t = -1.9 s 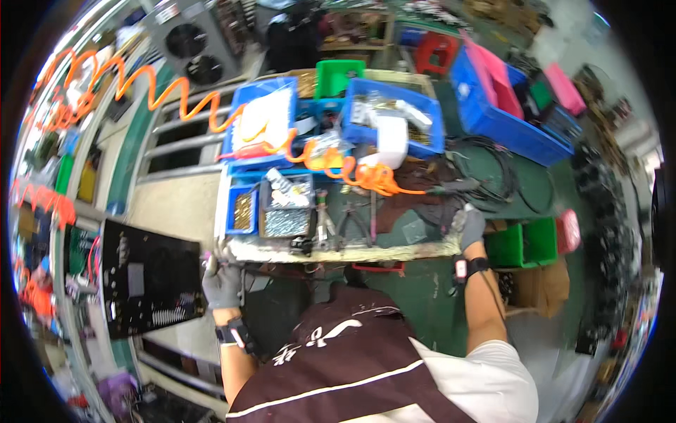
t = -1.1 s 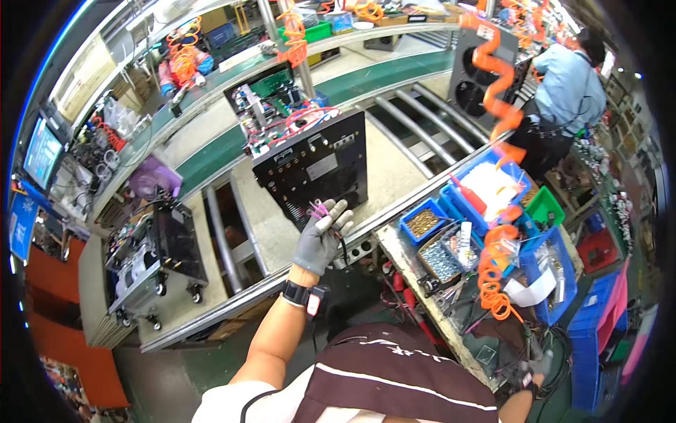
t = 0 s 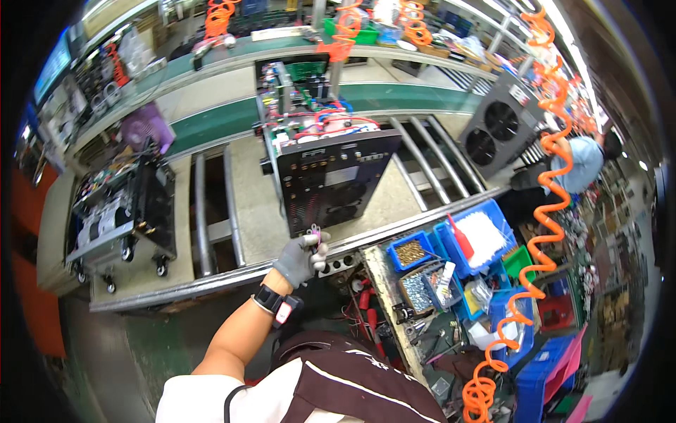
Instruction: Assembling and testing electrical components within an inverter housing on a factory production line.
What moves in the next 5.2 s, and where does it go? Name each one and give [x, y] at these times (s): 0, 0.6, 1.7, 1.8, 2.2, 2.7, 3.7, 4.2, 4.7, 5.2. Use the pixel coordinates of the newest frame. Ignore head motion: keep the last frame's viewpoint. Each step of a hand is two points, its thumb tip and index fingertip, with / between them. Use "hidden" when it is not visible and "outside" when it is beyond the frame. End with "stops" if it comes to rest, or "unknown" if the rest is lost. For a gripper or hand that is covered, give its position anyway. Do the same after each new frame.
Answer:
gray pneumatic screwdriver: hidden [408, 309] [379, 255] [380, 256] [372, 272] [371, 271] [374, 264] [369, 264] [365, 272] [359, 261]
left hand: [317, 238]/[326, 238] [383, 264]/[386, 277] [355, 264]/[349, 280] [341, 251]/[344, 264] [321, 177]/[333, 180] [329, 175]/[336, 175] [330, 170]/[332, 177] [317, 169]/[333, 171] [307, 175]/[322, 176] [319, 171]/[326, 177]
right hand: [438, 332]/[414, 323] [422, 339]/[385, 331] [369, 262]/[358, 236] [366, 265]/[361, 238] [356, 282]/[348, 244] [354, 279]/[352, 237] [360, 269]/[348, 240] [363, 266]/[353, 235] [358, 291]/[352, 249] [347, 271]/[344, 231]

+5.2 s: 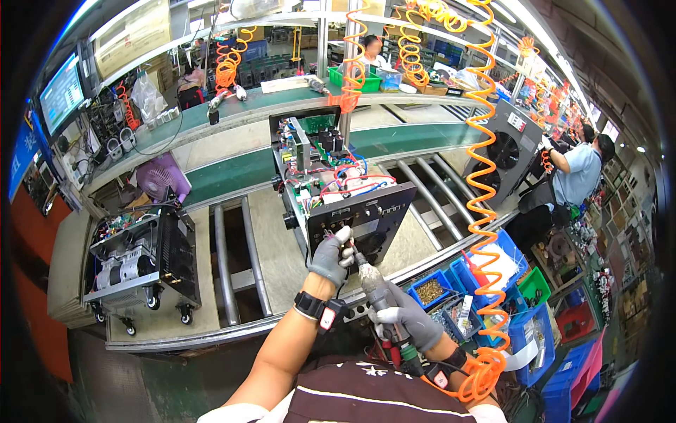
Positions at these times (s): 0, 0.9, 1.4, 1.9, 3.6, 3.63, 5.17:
gray pneumatic screwdriver: [383, 305] [379, 310] [375, 307] [382, 314] [389, 303] [389, 304] [389, 333]
left hand: [345, 227]/[351, 232] [336, 236]/[347, 233] [344, 235]/[342, 242] [332, 243]/[340, 237] [348, 232]/[354, 230] [349, 232]/[354, 230] [325, 251]/[333, 249]
right hand: [381, 316]/[373, 280] [379, 325]/[368, 292] [373, 322]/[363, 292] [381, 330]/[370, 293] [384, 318]/[378, 287] [384, 318]/[377, 287] [392, 349]/[375, 318]

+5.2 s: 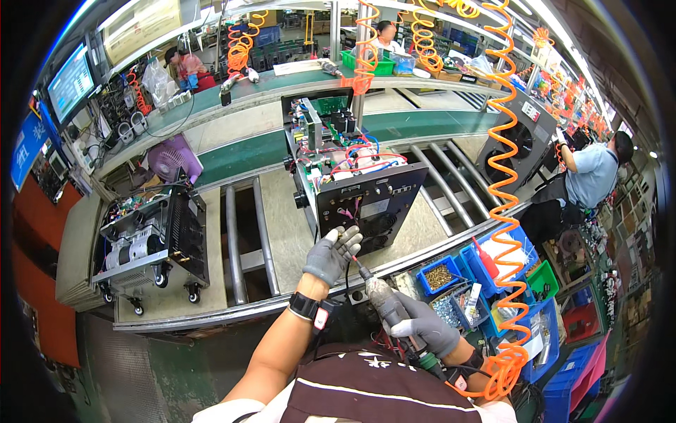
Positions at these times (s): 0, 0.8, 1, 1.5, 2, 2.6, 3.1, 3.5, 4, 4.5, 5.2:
gray pneumatic screwdriver: [394, 314] [399, 316] [395, 314] [407, 308] [395, 295] [393, 289] [387, 285] [396, 306] [390, 311] [389, 310] [399, 305]
left hand: [334, 230]/[342, 228] [339, 229]/[347, 229] [338, 227]/[346, 228] [351, 217]/[348, 215] [349, 216]/[349, 215] [349, 216]/[346, 216] [353, 216]/[346, 219] [332, 236]/[337, 228] [323, 226]/[334, 226] [333, 221]/[344, 227] [342, 213]/[345, 219]
right hand: [396, 330]/[381, 298] [394, 332]/[384, 294] [389, 331]/[383, 292] [405, 325]/[396, 284] [394, 312]/[385, 275] [388, 304]/[384, 268] [380, 297]/[381, 261] [393, 324]/[385, 283] [389, 330]/[376, 293] [387, 331]/[378, 291] [395, 324]/[391, 279]

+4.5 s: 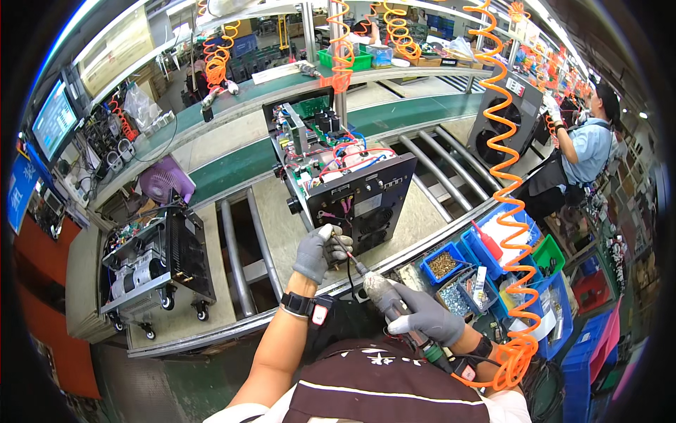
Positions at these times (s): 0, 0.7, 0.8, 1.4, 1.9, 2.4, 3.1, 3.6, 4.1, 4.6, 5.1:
black open inverter chassis: [341, 173] [341, 173] [341, 173] [341, 173] [341, 173] [341, 173] [341, 173] [347, 181] [345, 176] [324, 178] [313, 170]
gray pneumatic screwdriver: [393, 307] [403, 301] [401, 299] [387, 283] [383, 283] [437, 314] hidden hidden hidden hidden hidden
black power cable with pink ring terminals: [349, 241] [350, 243] [350, 244] [349, 244] [350, 245] [267, 276] stops
left hand: [327, 224]/[339, 228] [336, 214]/[340, 220] [341, 218]/[343, 222] [337, 221]/[336, 214] [339, 219]/[338, 220] [329, 214]/[326, 218] [299, 234]/[298, 236] [321, 164]/[318, 177] [326, 166]/[318, 181] [233, 157]/[240, 168] [229, 138]/[236, 146]
right hand: [393, 328]/[380, 288] [400, 320]/[391, 275] [399, 321]/[391, 275] [387, 303]/[379, 264] [380, 300]/[374, 259] [429, 312]/[424, 294] [542, 376]/[543, 376] [508, 266]/[507, 253] [410, 153]/[405, 157] [331, 250]/[331, 218] [388, 148]/[397, 130]

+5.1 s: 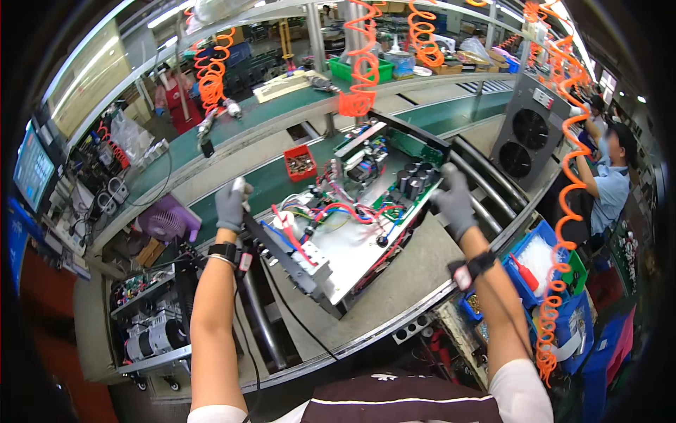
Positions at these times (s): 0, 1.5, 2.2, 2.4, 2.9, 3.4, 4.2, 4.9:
black open inverter chassis: [343, 211] [357, 238] [349, 237] stops
blue breaker wire: [277, 235] [277, 235] [277, 235] [277, 235] [277, 235] [238, 194] [250, 220] [256, 232]
red breaker wire: [294, 241] [294, 241] [244, 228] [240, 230] [240, 233] [241, 232] [238, 238] [242, 251]
left hand: [240, 182]/[249, 191] [257, 240]/[249, 235] [246, 236]/[249, 233] [241, 232]/[248, 225] [244, 233]/[246, 228] [245, 232]/[249, 226] [240, 213]/[236, 207] [252, 211]/[247, 208]
right hand: [436, 190]/[445, 166] [469, 212]/[481, 180] [262, 194]/[259, 190] [254, 197]/[252, 193] [251, 202]/[249, 197] [251, 193]/[231, 185] [252, 206]/[251, 199] [270, 210]/[252, 198]

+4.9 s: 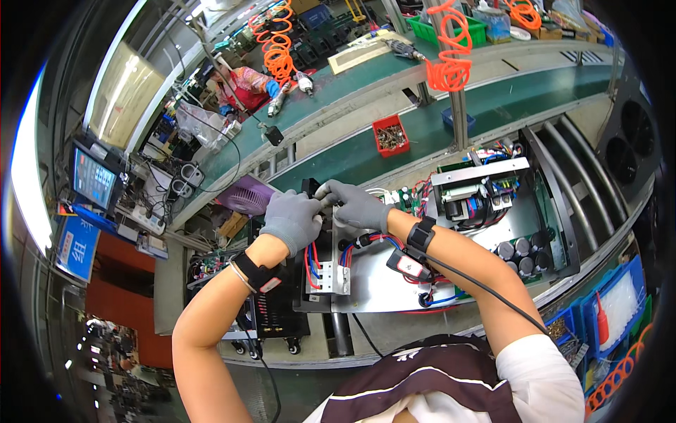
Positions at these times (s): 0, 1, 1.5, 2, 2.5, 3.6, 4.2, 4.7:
left hand: [318, 219]/[313, 214] [312, 217]/[298, 200] [309, 215]/[301, 199] [454, 411]/[471, 366] [545, 363]/[548, 359] [541, 371]/[546, 369] [547, 366]/[550, 364] [543, 357]/[549, 356]
right hand: [341, 215]/[320, 200] [333, 218]/[316, 204] [452, 272]/[433, 247] [564, 389]/[564, 384] [545, 388]/[546, 385] [571, 376]/[571, 370] [580, 378]/[579, 371] [578, 375]/[581, 368]

